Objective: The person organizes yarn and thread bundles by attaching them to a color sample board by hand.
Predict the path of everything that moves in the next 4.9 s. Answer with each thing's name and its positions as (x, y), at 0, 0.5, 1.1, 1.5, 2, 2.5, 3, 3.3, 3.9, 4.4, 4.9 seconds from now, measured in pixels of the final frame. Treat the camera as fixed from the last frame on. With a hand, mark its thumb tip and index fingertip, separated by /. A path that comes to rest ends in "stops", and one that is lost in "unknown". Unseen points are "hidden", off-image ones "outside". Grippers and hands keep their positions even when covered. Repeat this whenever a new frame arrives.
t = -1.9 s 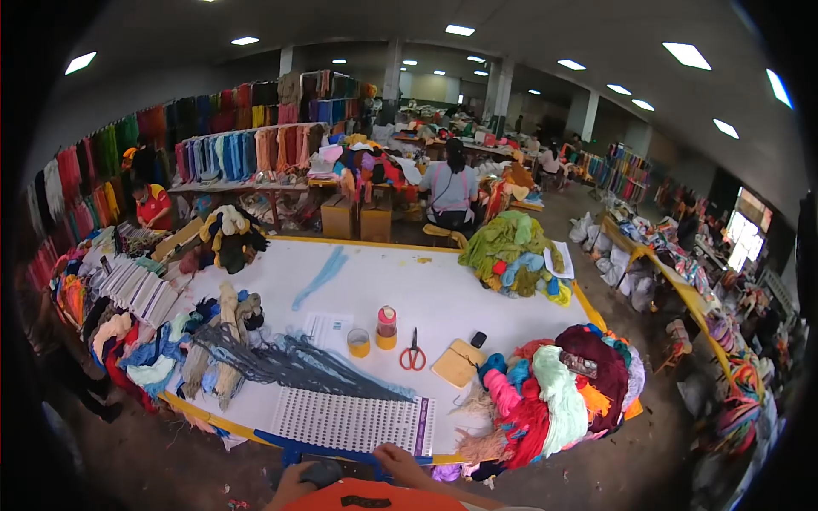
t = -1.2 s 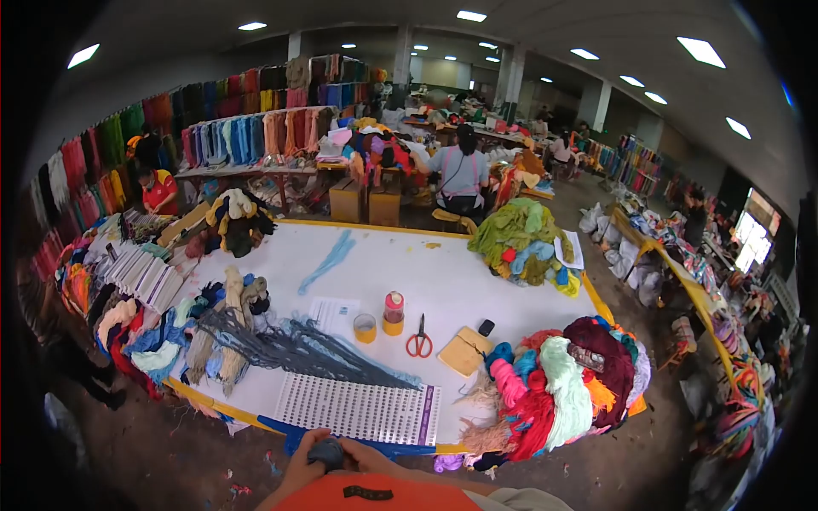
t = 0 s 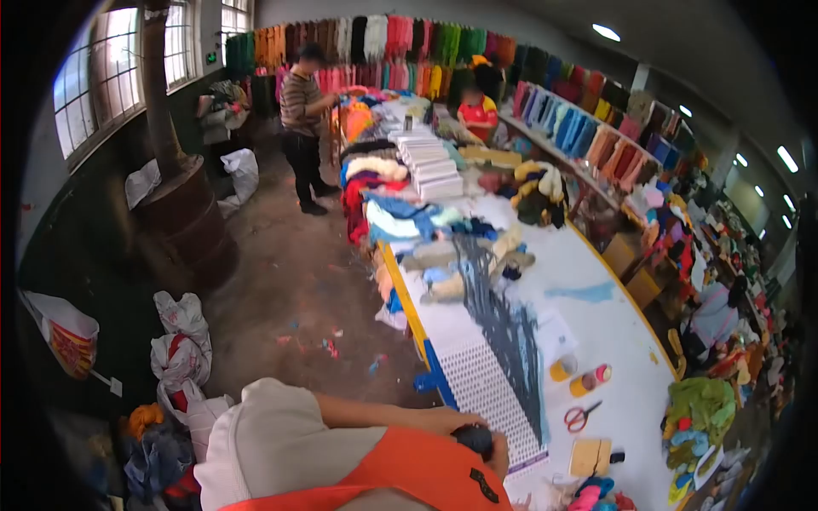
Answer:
dark gray-blue knotted yarn bundle: (473, 441) (547, 379) (489, 362) (511, 375) (507, 407) (494, 432) (522, 383) (530, 376) (553, 410) (565, 480) (585, 481)
light blue yarn bundle: (582, 293) (582, 293) (582, 293) (582, 293) (582, 293) (582, 293) (582, 293) (582, 293) (579, 275) (639, 401) (633, 421)
left hand: (461, 447)/(484, 426) (331, 284)/(320, 204) (333, 284)/(321, 210) (339, 284)/(332, 216) (359, 323)/(366, 299) (475, 315)/(477, 303) (542, 311)/(544, 300) (544, 307)/(547, 297) (618, 255)/(621, 251) (703, 352)/(707, 346) (564, 438)/(573, 431)
right hand: (470, 450)/(483, 441) (558, 343)/(588, 286) (528, 326)/(553, 271) (524, 330)/(553, 285) (536, 392)/(541, 369) (526, 444)/(532, 428) (523, 424)/(531, 421) (505, 425)/(515, 423) (557, 466)/(565, 456) outside outside

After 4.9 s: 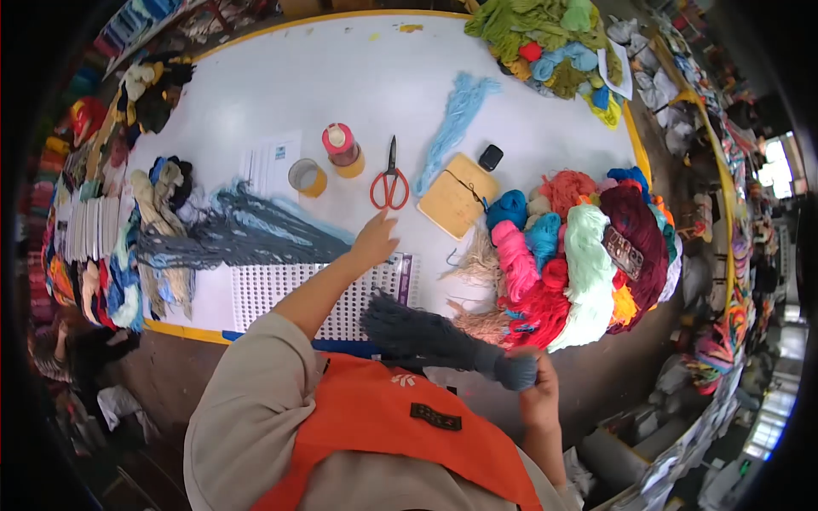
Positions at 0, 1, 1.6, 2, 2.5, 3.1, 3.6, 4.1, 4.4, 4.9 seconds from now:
dark gray-blue knotted yarn bundle: (447, 342) (430, 110) (433, 109) (428, 120) stops
cream yarn skein: (148, 211) (148, 211) (148, 211) (148, 211) (148, 211) (148, 211) (148, 211) (152, 213) (119, 242) (107, 348)
long loose gray-blue yarn strands: (256, 234) (256, 234) (256, 234) (256, 234) (256, 234) (236, 239) (240, 229) stops
left hand: (395, 241)/(395, 220) (322, 340)/(317, 329) (313, 357)/(310, 347) (312, 366)/(309, 362) (307, 370)/(303, 364) (196, 265)/(185, 241) (211, 235)/(213, 220) (146, 193)/(132, 188) (108, 242)/(96, 245) (88, 361)/(84, 342)
right hand: (514, 375)/(515, 356) (447, 228)/(449, 200) (443, 171)/(451, 165) (395, 199)/(390, 182) (410, 189)/(418, 161) (370, 285)/(381, 261) (330, 374)/(343, 354) (332, 384)/(345, 371) (280, 354)/(287, 335) (125, 352)/(102, 326)

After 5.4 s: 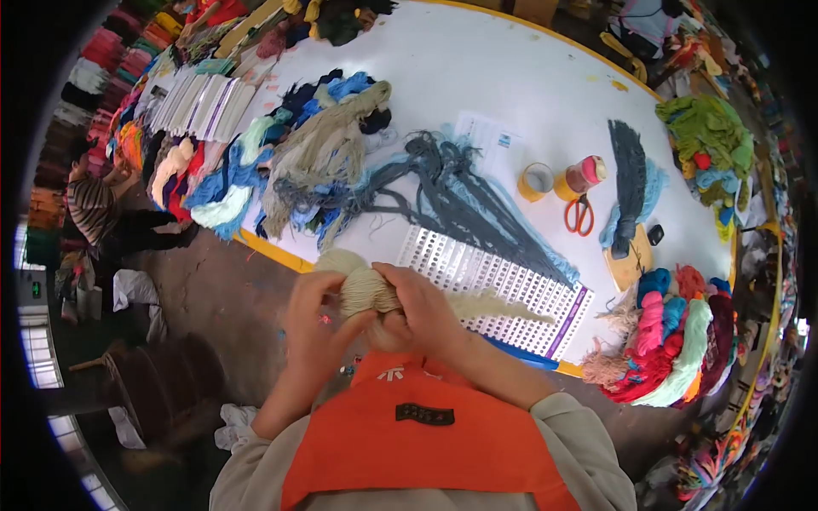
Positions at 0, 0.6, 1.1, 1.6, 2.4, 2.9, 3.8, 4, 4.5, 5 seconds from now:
cream yarn skein: (371, 294) (276, 293) (229, 301) (197, 323) (172, 302) (197, 289) (214, 280) (208, 272) (230, 243) (248, 219)
thin cream yarn strands: hidden hidden hidden hidden hidden hidden (169, 297) (181, 331) (476, 308) hidden
left hand: (367, 316)/(342, 281) (218, 296)/(217, 261) (181, 322)/(175, 306) (162, 342)/(163, 325) (130, 308)/(147, 285) (176, 315)/(184, 293) (197, 299)/(200, 282) (188, 293)/(202, 284) (164, 202)/(178, 185) (183, 180)/(188, 176)
right hand: (391, 308)/(380, 267) (456, 239)/(453, 228) (215, 303)/(205, 284) (217, 316)/(199, 265) (187, 294)/(188, 280) (189, 319)/(189, 312) (194, 295)/(197, 293) (217, 318)/(218, 315) (632, 352)/(630, 354) (636, 324)/(640, 323)

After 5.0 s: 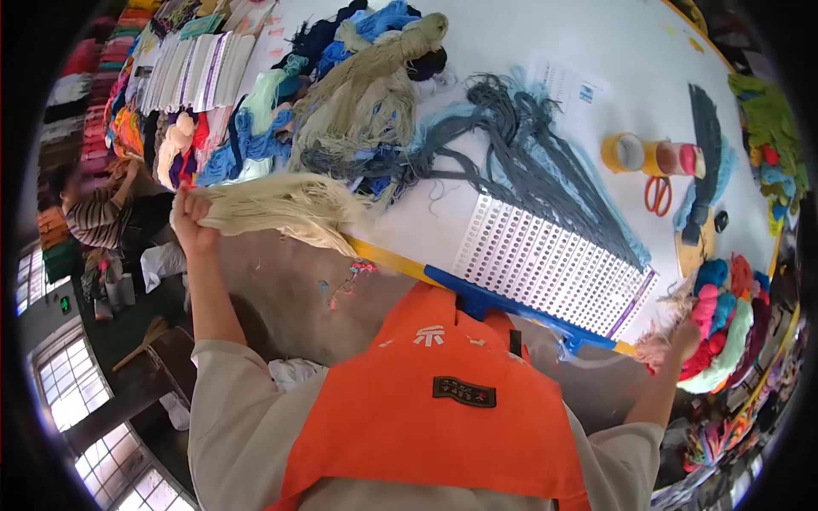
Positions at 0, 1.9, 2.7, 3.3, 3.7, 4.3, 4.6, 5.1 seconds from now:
cream yarn skein: (275, 207) (390, 186) (326, 283) (295, 336) (310, 330) (306, 282) (288, 238) (369, 195)
thin cream yarn strands: hidden (452, 187) (388, 154) stops
thin cream yarn strands: hidden hidden hidden (364, 357) (384, 355) (412, 337) (549, 263) (514, 212)
left hand: (180, 191)/(185, 185) (380, 155)/(382, 162) (382, 310)/(421, 257) (329, 348)/(398, 334) (357, 348)/(408, 322) (350, 284)/(388, 293) (178, 176)/(198, 163) (471, 199)/(474, 205)
right hand: (692, 319)/(696, 317) (487, 207)/(495, 202) (383, 315)/(386, 303) (382, 374)/(379, 365) (391, 380)/(387, 376) (441, 364)/(436, 360) (657, 327)/(660, 318) (555, 228)/(553, 225)

